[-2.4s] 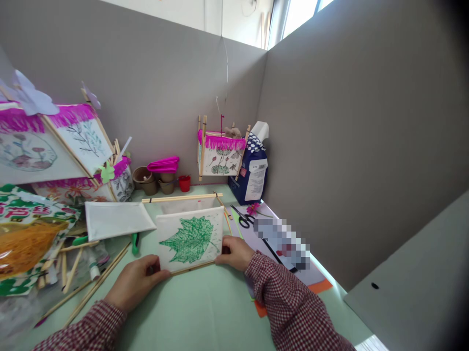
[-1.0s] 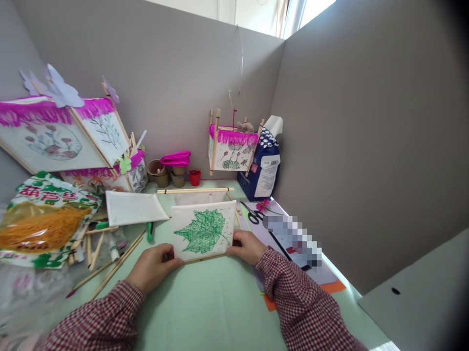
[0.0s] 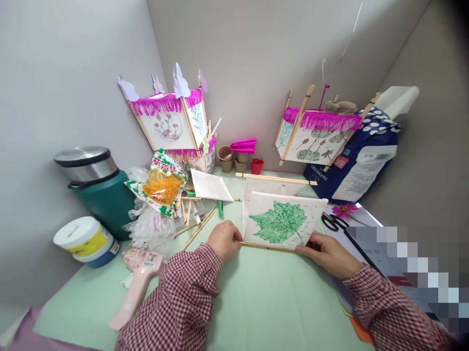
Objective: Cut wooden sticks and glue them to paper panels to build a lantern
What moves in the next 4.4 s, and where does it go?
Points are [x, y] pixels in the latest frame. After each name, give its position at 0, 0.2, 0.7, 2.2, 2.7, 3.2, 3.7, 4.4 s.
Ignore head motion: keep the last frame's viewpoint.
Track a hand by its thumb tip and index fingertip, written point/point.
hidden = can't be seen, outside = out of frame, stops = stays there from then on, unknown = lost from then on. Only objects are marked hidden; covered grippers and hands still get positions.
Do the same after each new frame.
pink hot glue gun: [141, 273] [141, 273] [141, 273] [135, 280] [140, 290] [141, 292] [142, 292] [147, 292]
left hand: [237, 243]/[242, 243] [239, 243]/[242, 243] [247, 240]/[244, 241] [141, 285]/[121, 281] [148, 294]/[131, 294] [138, 284]/[126, 269] [144, 280]/[128, 262] [147, 266]/[135, 252]

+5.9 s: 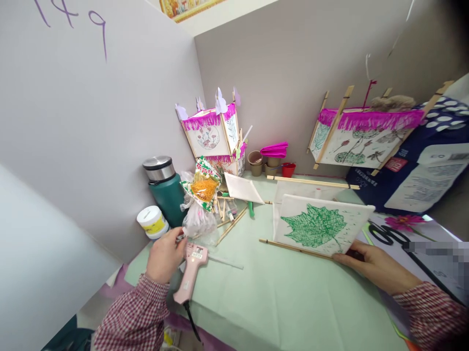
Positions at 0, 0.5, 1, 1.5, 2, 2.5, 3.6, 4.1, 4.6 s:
left hand: [185, 238]/[186, 232] [268, 236]/[269, 229] [274, 241]/[274, 241] stops
right hand: [334, 255]/[326, 247] [335, 253]/[327, 248] [336, 253]/[326, 248] [337, 254]/[329, 247] [336, 254]/[330, 250] [343, 254]/[335, 252] [356, 182]/[351, 186] [333, 208]/[333, 213] [327, 216]/[324, 216]

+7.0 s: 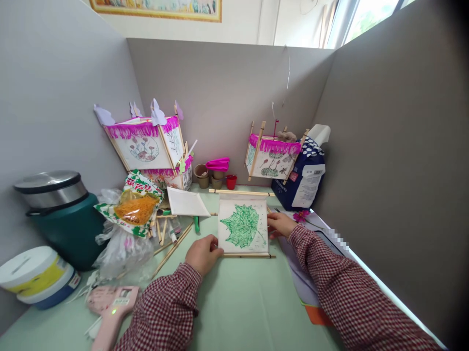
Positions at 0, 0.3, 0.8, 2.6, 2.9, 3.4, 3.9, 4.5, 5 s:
leaf-print lantern panel with wooden stick: [243, 226] [243, 227] [242, 221] [241, 211] stops
paper panel with pink and green branches: [188, 203] [188, 203] [188, 203] [187, 203] [190, 201] [196, 192] [234, 210] [236, 215] [200, 175]
left hand: [220, 250]/[218, 248] [217, 256]/[217, 250] [218, 250]/[218, 246] [195, 215]/[190, 213] [195, 207]/[195, 206] [205, 195]/[203, 203] [257, 236]/[253, 238] [207, 216]/[209, 210] [190, 198]/[190, 198]
right hand: [261, 221]/[259, 221] [273, 253]/[272, 248] [269, 250]/[271, 249] [249, 229]/[248, 233] [245, 239]/[242, 243] [247, 238]/[243, 240] [244, 239]/[241, 244] [248, 232]/[245, 230] [251, 231]/[246, 226]

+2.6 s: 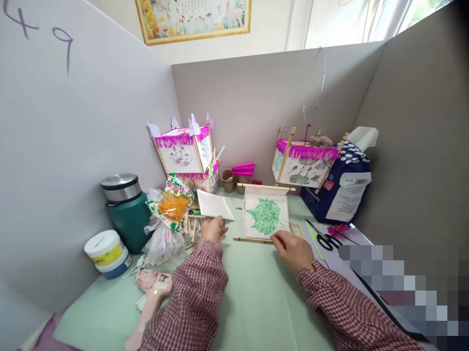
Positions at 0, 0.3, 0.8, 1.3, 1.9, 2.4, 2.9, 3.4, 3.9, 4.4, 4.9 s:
paper panel with pink and green branches: [215, 205] [218, 203] [226, 195] [263, 216] [264, 221] [230, 180] [231, 171] [238, 183] [238, 185] stops
left hand: [222, 217]/[217, 215] [221, 209]/[221, 208] [233, 199]/[231, 206] [286, 244]/[282, 247] [235, 219]/[236, 214] [220, 201]/[220, 201] [218, 185]/[218, 186] [223, 190]/[224, 192] unknown
right hand: [276, 237]/[275, 241] [271, 247]/[268, 250] [274, 246]/[270, 247] [271, 247]/[268, 251] [275, 239]/[271, 238] [278, 239]/[273, 233] [270, 247]/[265, 243] [268, 248]/[263, 246] [267, 248]/[262, 247] [268, 248]/[263, 249] [268, 250]/[265, 253]

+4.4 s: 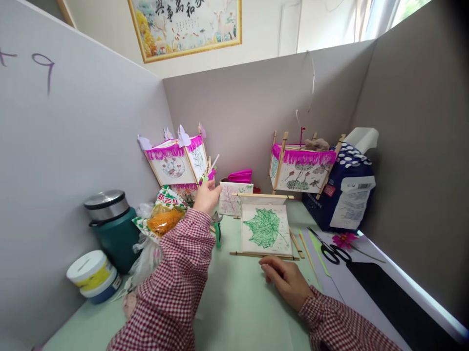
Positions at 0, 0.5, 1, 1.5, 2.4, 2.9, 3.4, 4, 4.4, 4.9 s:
printed bag of orange rubber bands: [163, 215] [163, 215] [165, 213] [169, 214] [134, 144] [144, 184] [147, 195] stops
dried flower sprig: hidden hidden hidden hidden [178, 207] [178, 207] [178, 207] [184, 202] [183, 203] [192, 210]
left hand: [219, 183]/[215, 181] [182, 223]/[182, 228] [166, 220]/[161, 214] [164, 213]/[157, 213] [109, 156]/[101, 154] [142, 176]/[137, 172] [150, 177]/[144, 177] [189, 212]/[186, 209] [179, 207]/[177, 206] [196, 219]/[195, 219]
right hand: [264, 266]/[260, 266] [265, 268]/[262, 271] stops

